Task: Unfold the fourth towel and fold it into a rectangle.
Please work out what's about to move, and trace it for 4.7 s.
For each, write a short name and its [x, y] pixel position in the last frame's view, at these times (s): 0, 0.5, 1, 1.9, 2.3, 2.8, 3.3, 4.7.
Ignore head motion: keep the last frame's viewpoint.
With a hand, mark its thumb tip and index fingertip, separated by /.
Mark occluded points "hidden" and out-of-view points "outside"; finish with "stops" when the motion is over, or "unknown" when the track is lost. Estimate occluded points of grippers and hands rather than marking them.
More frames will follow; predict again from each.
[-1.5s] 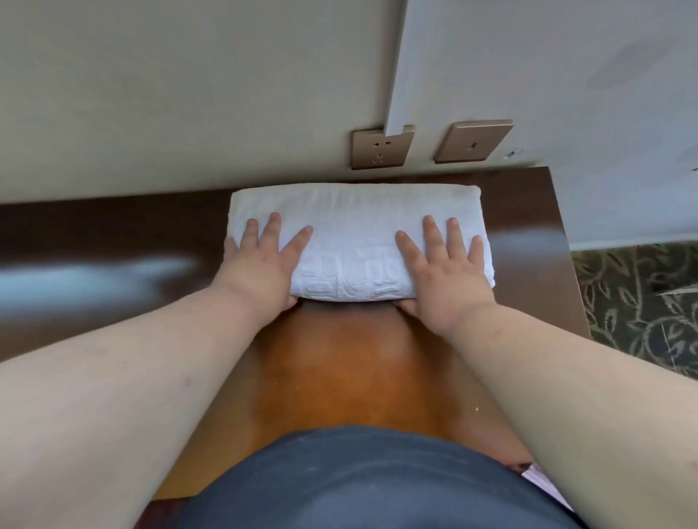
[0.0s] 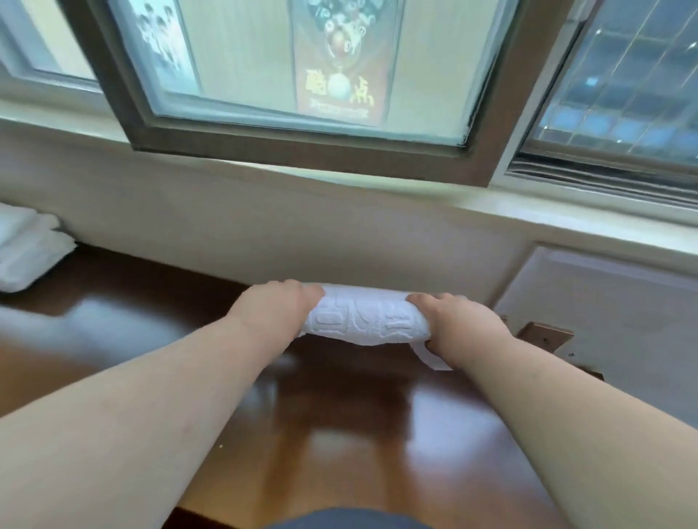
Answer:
folded white embossed towel: [365, 314] outside outside outside outside outside outside outside
left hand: [289, 321]/[307, 301] outside outside outside outside outside outside outside
right hand: [428, 343]/[409, 305] [70, 363]/[44, 342] outside outside outside outside outside/[32, 223] outside

